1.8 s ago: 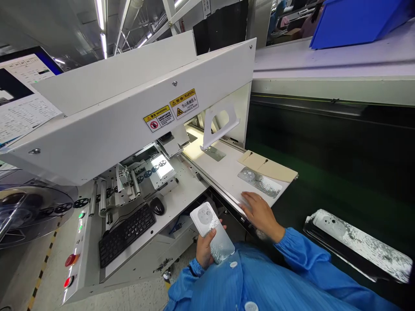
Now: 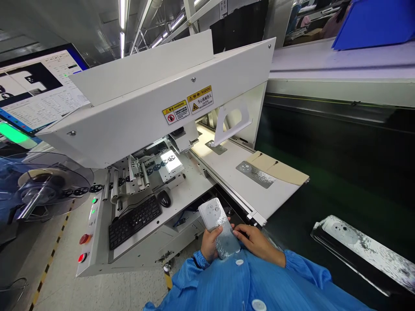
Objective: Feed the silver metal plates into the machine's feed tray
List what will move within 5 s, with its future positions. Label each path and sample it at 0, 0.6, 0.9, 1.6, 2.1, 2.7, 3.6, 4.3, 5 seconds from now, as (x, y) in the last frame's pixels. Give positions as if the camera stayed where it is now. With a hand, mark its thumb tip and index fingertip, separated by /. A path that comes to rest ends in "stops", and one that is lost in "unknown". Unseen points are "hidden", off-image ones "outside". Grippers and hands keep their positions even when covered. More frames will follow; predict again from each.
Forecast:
left hand: (222, 226)/(226, 217) (222, 225)/(227, 216) (218, 221)/(224, 213) (215, 220)/(217, 212) (216, 221)/(215, 215) (217, 223)/(215, 214) (223, 225)/(219, 216) (222, 225)/(216, 212) (222, 225)/(217, 212)
right hand: (233, 230)/(233, 237) (233, 229)/(234, 237) (233, 228)/(233, 237) (231, 231)/(234, 238) (231, 232)/(239, 237) (240, 217)/(238, 217) (233, 241)/(227, 218) stops

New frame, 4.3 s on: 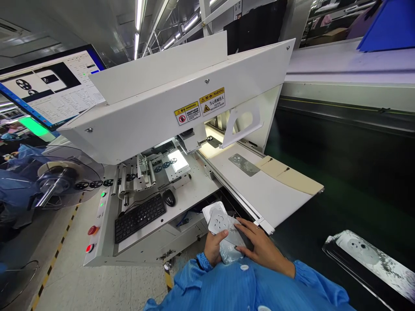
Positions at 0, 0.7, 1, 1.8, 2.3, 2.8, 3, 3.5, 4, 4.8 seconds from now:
silver metal plate: (230, 228) (231, 231) (230, 231) (227, 228) (229, 229) (237, 224) (255, 206) (271, 186) (271, 181) (267, 177)
left hand: (227, 230)/(222, 216) (228, 230)/(222, 216) (228, 230)/(222, 215) (226, 230)/(221, 215) (227, 230)/(223, 216) (227, 227)/(225, 216) stops
right hand: (237, 247)/(232, 224) (238, 249)/(233, 224) (237, 248)/(233, 224) (236, 247)/(233, 224) (237, 247)/(233, 224) (243, 241)/(240, 219) (258, 220)/(258, 204) (272, 197)/(274, 187) (254, 197)/(257, 188) (251, 193)/(256, 184)

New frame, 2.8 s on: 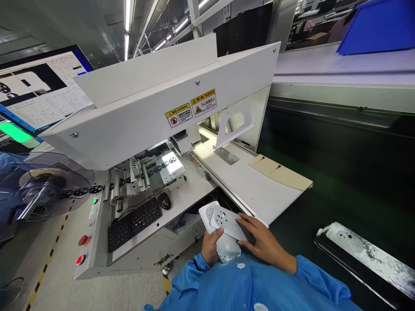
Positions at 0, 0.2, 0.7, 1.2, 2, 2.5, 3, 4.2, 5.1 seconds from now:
silver metal plate: (231, 225) (248, 205) (264, 184) (264, 179) (260, 175) (232, 164) stops
right hand: (239, 241)/(236, 219) (253, 218)/(252, 203) (266, 195)/(267, 185) (249, 196)/(251, 187) (246, 192)/(250, 183) (231, 226)/(227, 221) (232, 232)/(228, 227) (229, 236)/(232, 240) (229, 239)/(225, 218)

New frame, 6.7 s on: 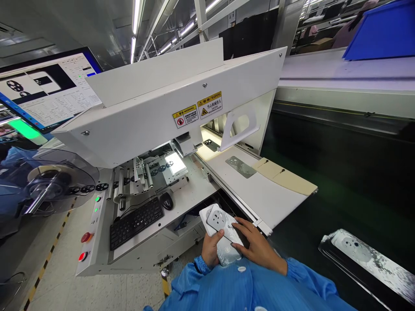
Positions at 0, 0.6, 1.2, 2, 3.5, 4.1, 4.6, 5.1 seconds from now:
silver metal plate: (228, 228) (231, 228) (233, 228) (240, 215) (268, 183) (255, 177) stops
left hand: (224, 229)/(220, 218) (226, 230)/(222, 218) (226, 230)/(222, 218) (226, 229)/(225, 221) (225, 226)/(225, 218) (226, 227)/(227, 222) (218, 228)/(228, 225) (217, 229)/(227, 226)
right hand: (234, 243)/(230, 223) (235, 243)/(232, 224) (236, 244)/(233, 224) (244, 231)/(243, 214) (253, 197)/(257, 188) (235, 228)/(230, 222) (233, 234)/(229, 225) (233, 236)/(230, 225)

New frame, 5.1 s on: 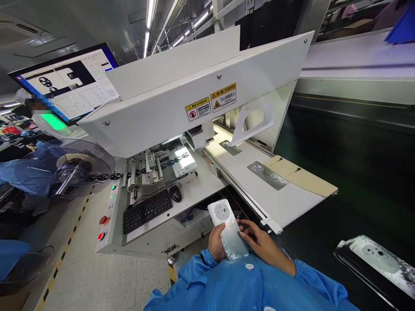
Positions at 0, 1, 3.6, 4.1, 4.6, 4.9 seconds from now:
silver metal plate: hidden (230, 225) (233, 230) (237, 228) (235, 225) (237, 219)
left hand: (225, 223)/(235, 221) (227, 220)/(228, 216) (223, 225)/(225, 221) (226, 226)/(223, 213) (229, 219)/(230, 213) (238, 220)/(235, 211)

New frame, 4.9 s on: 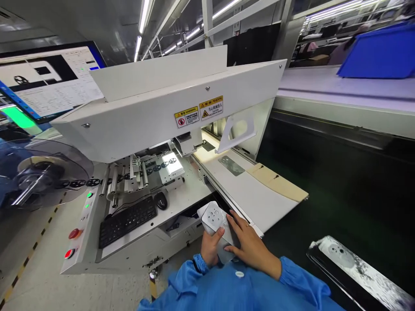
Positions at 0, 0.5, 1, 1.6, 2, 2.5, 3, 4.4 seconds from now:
silver metal plate: (222, 225) (257, 195) (261, 191) (262, 191) (262, 189) (262, 187) (248, 180) (248, 180)
left hand: (223, 227)/(220, 217) (216, 221)/(222, 219) (218, 222)/(222, 219) (218, 222)/(220, 217) (218, 223)/(220, 217) (218, 223)/(221, 219) (217, 224)/(222, 222) (216, 228)/(222, 224)
right hand: (225, 247)/(225, 215) (260, 206)/(262, 195) (270, 202)/(264, 196) (248, 205)/(253, 196) (247, 203)/(251, 194) (245, 204)/(247, 196) (229, 230)/(225, 221) (226, 234)/(222, 222)

